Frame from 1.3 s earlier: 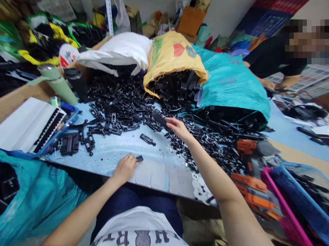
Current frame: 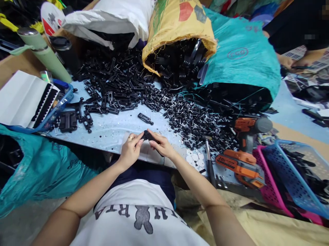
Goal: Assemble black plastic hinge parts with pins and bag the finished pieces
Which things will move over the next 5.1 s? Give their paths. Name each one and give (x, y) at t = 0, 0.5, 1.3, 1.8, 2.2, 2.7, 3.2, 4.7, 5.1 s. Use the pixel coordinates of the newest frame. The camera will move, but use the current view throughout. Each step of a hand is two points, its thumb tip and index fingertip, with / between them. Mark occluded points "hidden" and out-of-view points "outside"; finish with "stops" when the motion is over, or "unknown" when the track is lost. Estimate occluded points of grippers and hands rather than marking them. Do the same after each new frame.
black plastic ball-end link: (144, 136) (139, 133) (149, 137) (155, 140) (151, 143) (145, 147) (141, 150) stops
long black plastic hinge housing: (153, 140) (145, 136) (138, 142) (139, 143) (137, 141) (135, 144) (149, 143) stops
flat black plastic hinge arm: hidden hidden hidden (168, 155) (155, 154) (156, 148) (162, 150) (160, 153) (160, 153)
left hand: (143, 141)/(145, 133) (139, 134)/(141, 126) (147, 144)/(150, 136) (159, 139)/(159, 133) (151, 144)/(153, 142) (153, 151)/(151, 142) (165, 117)/(168, 116) (135, 141)/(139, 140) (134, 140)/(139, 138)
right hand: (149, 143)/(145, 131) (143, 140)/(144, 125) (218, 102)/(217, 99) (168, 148)/(162, 154) (159, 157)/(161, 155) (159, 150)/(159, 146) (163, 154)/(165, 150) (162, 145)/(160, 146) (161, 144)/(159, 143)

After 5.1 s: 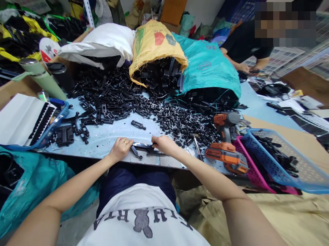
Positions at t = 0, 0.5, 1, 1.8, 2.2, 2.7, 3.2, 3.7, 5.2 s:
black plastic ball-end link: (136, 152) (141, 166) (148, 190) hidden hidden hidden hidden hidden hidden
long black plastic hinge housing: (142, 146) (141, 146) (158, 185) (137, 122) stops
flat black plastic hinge arm: (156, 154) (155, 151) (171, 186) (139, 124) (135, 126) stops
black plastic ball-end link: hidden hidden hidden hidden hidden (123, 108) (132, 138) (129, 140) (140, 137)
long black plastic hinge housing: hidden hidden hidden hidden (175, 93) (151, 140) (150, 130) (156, 143) (143, 136)
left hand: (130, 145)/(134, 142) (148, 156)/(150, 145) (145, 174)/(149, 178) (147, 127)/(140, 124) (117, 109)/(119, 108) (123, 111)/(122, 107) (132, 141)/(133, 134) (130, 142)/(130, 137) (138, 138)/(140, 129)
right hand: (155, 146)/(153, 145) (155, 157)/(154, 146) (179, 197)/(167, 179) (171, 87)/(175, 85) (170, 95)/(174, 94) (160, 142)/(158, 134) (147, 136)/(152, 127) (158, 145)/(160, 136) (143, 142)/(144, 128)

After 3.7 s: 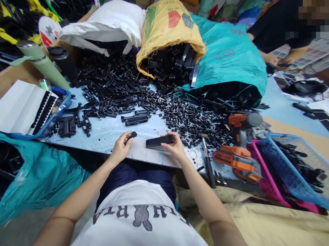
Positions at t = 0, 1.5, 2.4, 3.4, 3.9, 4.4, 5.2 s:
black plastic ball-end link: (131, 136) (143, 134) hidden hidden (147, 143) (136, 155) (137, 149)
long black plastic hinge housing: (160, 141) (147, 134) (146, 142) (138, 142) (137, 144) (143, 142) (147, 142)
flat black plastic hinge arm: hidden hidden hidden (172, 140) (166, 147) (171, 147) (169, 150)
left hand: (132, 139)/(133, 133) (140, 136)/(144, 126) (140, 144)/(147, 138) (145, 146)/(148, 140) (152, 155)/(150, 142) (161, 142)/(162, 133) (131, 135)/(134, 137)
right hand: (162, 144)/(165, 134) (146, 140)/(148, 126) (189, 99)/(188, 98) (169, 146)/(172, 144) (156, 153)/(159, 150) (160, 151)/(161, 147) (161, 117)/(159, 117)

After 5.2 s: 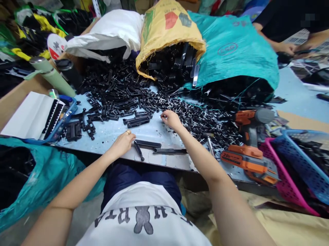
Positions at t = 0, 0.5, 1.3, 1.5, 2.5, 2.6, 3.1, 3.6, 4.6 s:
long black plastic hinge housing: (148, 144) (147, 145) (147, 145) (147, 146) (146, 147) (146, 149) (145, 149) (149, 148) (135, 137)
flat black plastic hinge arm: (170, 151) (170, 151) (167, 150) (167, 151) (172, 156) (172, 156) (172, 156) (161, 156) (145, 141)
left hand: (132, 138)/(135, 139) (137, 142)/(139, 138) (161, 157)/(157, 145) (159, 152)/(156, 145) (140, 151)/(139, 154) (142, 151)/(139, 154) (139, 152)/(137, 155) (148, 159)/(150, 149) (145, 147)/(146, 136)
right hand: (162, 118)/(160, 118) (161, 142)/(161, 143) (161, 155)/(158, 146) (161, 152)/(158, 144) (138, 147)/(130, 141) (138, 146)/(130, 140) (139, 146)/(131, 140) (159, 160)/(165, 147) (148, 108)/(148, 106)

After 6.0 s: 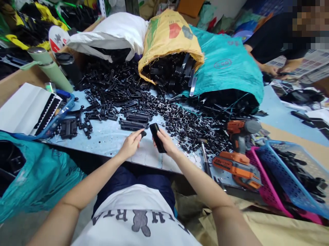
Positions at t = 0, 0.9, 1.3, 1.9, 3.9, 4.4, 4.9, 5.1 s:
black plastic ball-end link: (142, 135) (141, 135) (139, 155) hidden (145, 154) stops
long black plastic hinge housing: (158, 138) (148, 142) (145, 148) (147, 146) (152, 147) stops
flat black plastic hinge arm: hidden hidden hidden (180, 131) (164, 147) (164, 147) (164, 147) (168, 146)
left hand: (140, 136)/(144, 131) (142, 135)/(142, 128) (134, 148)/(128, 139) (155, 147)/(156, 135) unknown
right hand: (157, 132)/(153, 128) (145, 142)/(145, 129) (202, 100)/(208, 98) (181, 142)/(179, 140) unknown

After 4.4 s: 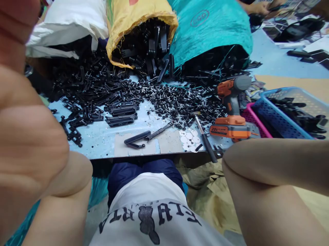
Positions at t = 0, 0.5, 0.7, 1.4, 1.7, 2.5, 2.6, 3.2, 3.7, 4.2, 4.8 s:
black plastic ball-end link: (135, 146) (135, 146) (135, 146) (132, 148) (135, 149) (137, 151) (137, 153) (134, 151) (135, 148) (133, 147) (131, 146)
long black plastic hinge housing: (138, 137) (138, 137) (138, 137) (132, 141) (136, 141) (142, 145) (141, 147) (137, 144) (139, 142) (132, 148) (135, 143)
flat black plastic hinge arm: (159, 131) (159, 131) (163, 130) (152, 137) (156, 137) (167, 139) (167, 141) (164, 139) stops

